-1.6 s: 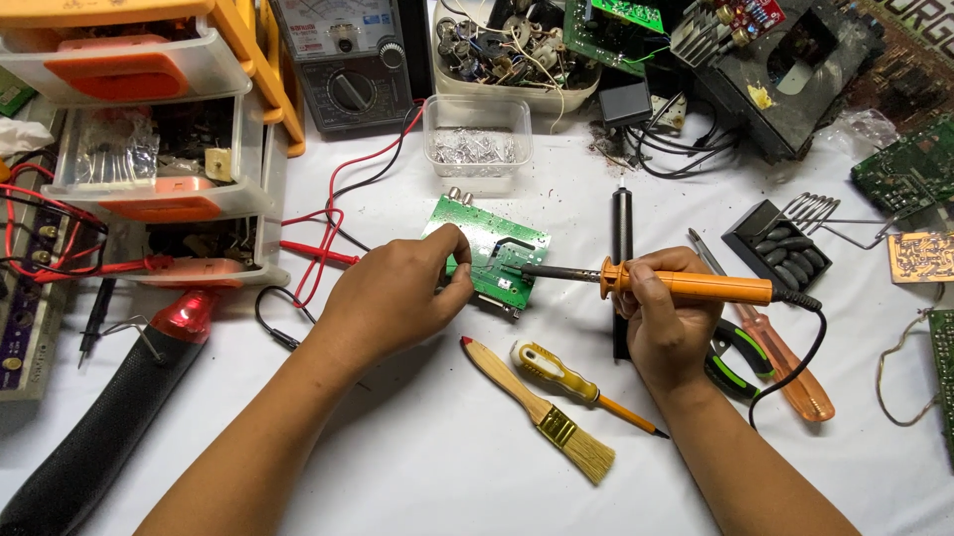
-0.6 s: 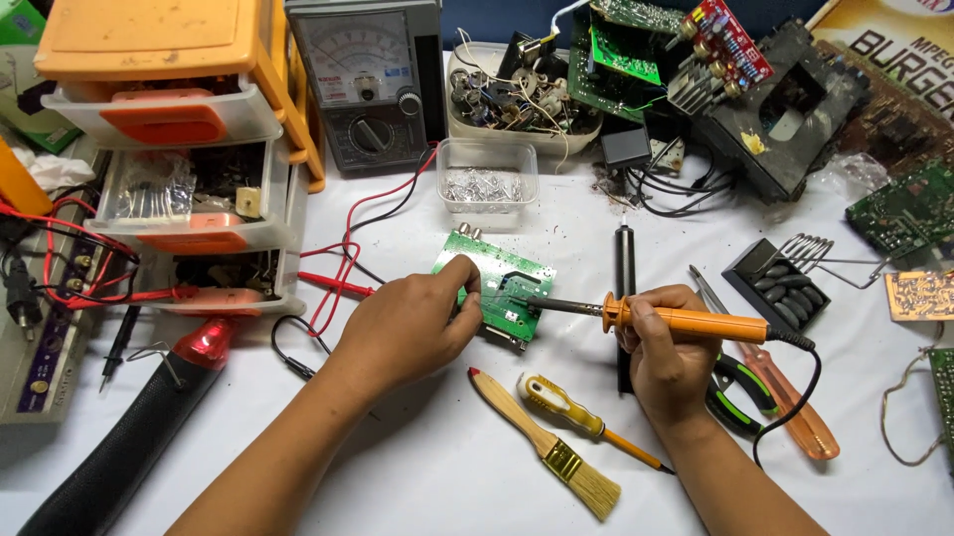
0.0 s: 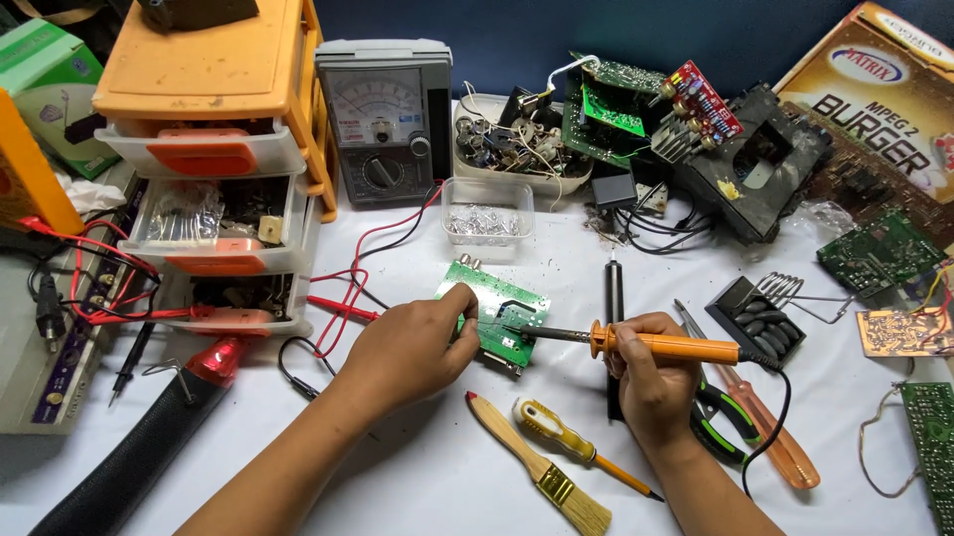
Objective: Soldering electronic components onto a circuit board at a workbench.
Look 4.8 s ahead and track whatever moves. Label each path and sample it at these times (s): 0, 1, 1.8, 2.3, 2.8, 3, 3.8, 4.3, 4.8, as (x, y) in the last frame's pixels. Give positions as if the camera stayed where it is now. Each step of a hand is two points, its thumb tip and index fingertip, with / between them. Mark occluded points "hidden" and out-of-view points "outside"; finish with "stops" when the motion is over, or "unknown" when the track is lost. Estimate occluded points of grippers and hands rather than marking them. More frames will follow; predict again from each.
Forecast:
orange soldering iron: (638, 342) (634, 340) (634, 340) (636, 340) (642, 340) (642, 340) (641, 326) (645, 321) (657, 287)
right hand: (627, 331)/(621, 339) (624, 326)/(614, 328) (625, 327)/(615, 327) (626, 326)/(618, 327) (631, 326)/(621, 330) (629, 326)/(620, 330) (628, 315)/(621, 321) (629, 307)/(622, 315) (648, 270)/(643, 280)

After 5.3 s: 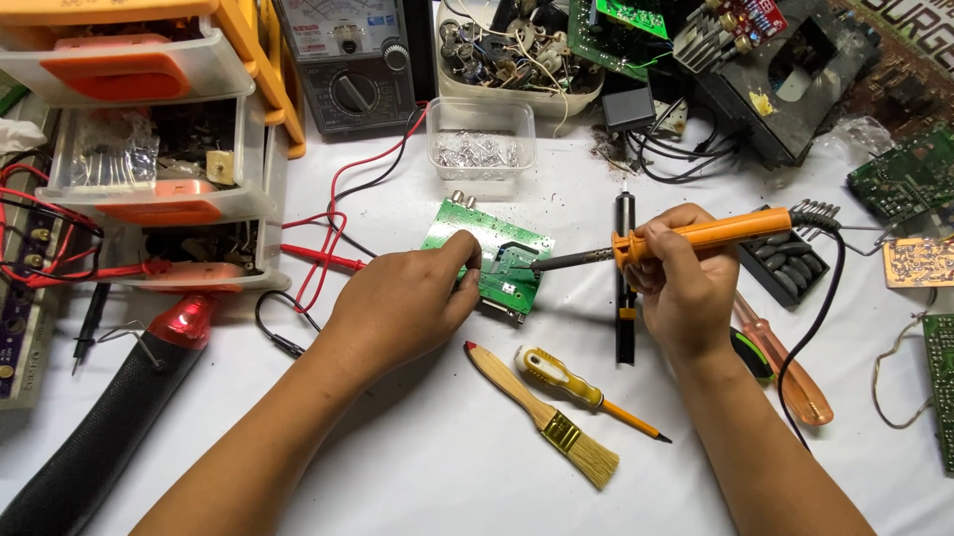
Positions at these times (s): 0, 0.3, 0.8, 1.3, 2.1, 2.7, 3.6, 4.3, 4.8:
right hand: (650, 223)/(643, 235) (650, 228)/(643, 239) (643, 232)/(636, 242) (639, 233)/(630, 242) (639, 236)/(630, 245) (640, 236)/(631, 245) (640, 239)/(631, 247) (647, 239)/(636, 247) (649, 243)/(639, 249)

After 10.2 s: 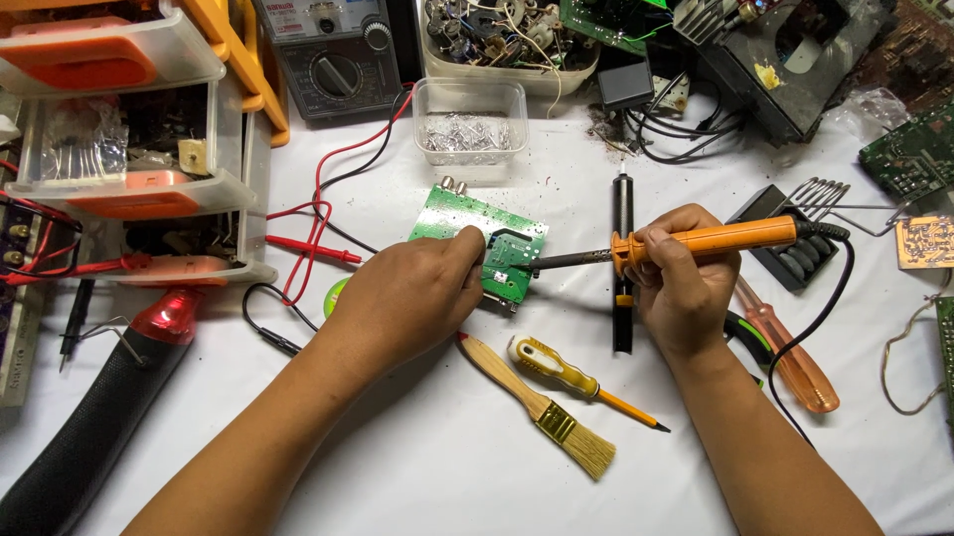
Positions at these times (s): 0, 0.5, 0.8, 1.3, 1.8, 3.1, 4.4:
orange soldering iron: (662, 247) (661, 247) (661, 248) (663, 248) (674, 246) (682, 247) (634, 263)
thin solder wire: (495, 266) (495, 267) (493, 262) (490, 258) (488, 253) (478, 238) (453, 263)
left hand: (471, 265)/(466, 268) (471, 265)/(466, 269) (470, 258)/(467, 261) (465, 256)/(462, 255) (463, 254)/(462, 254) (445, 240)/(446, 236) (429, 269)/(429, 264)
right hand: (651, 230)/(643, 240) (651, 230)/(643, 238) (652, 232)/(644, 240) (652, 232)/(642, 240) (667, 229)/(654, 236) (673, 231)/(661, 236) (620, 249)/(609, 251)

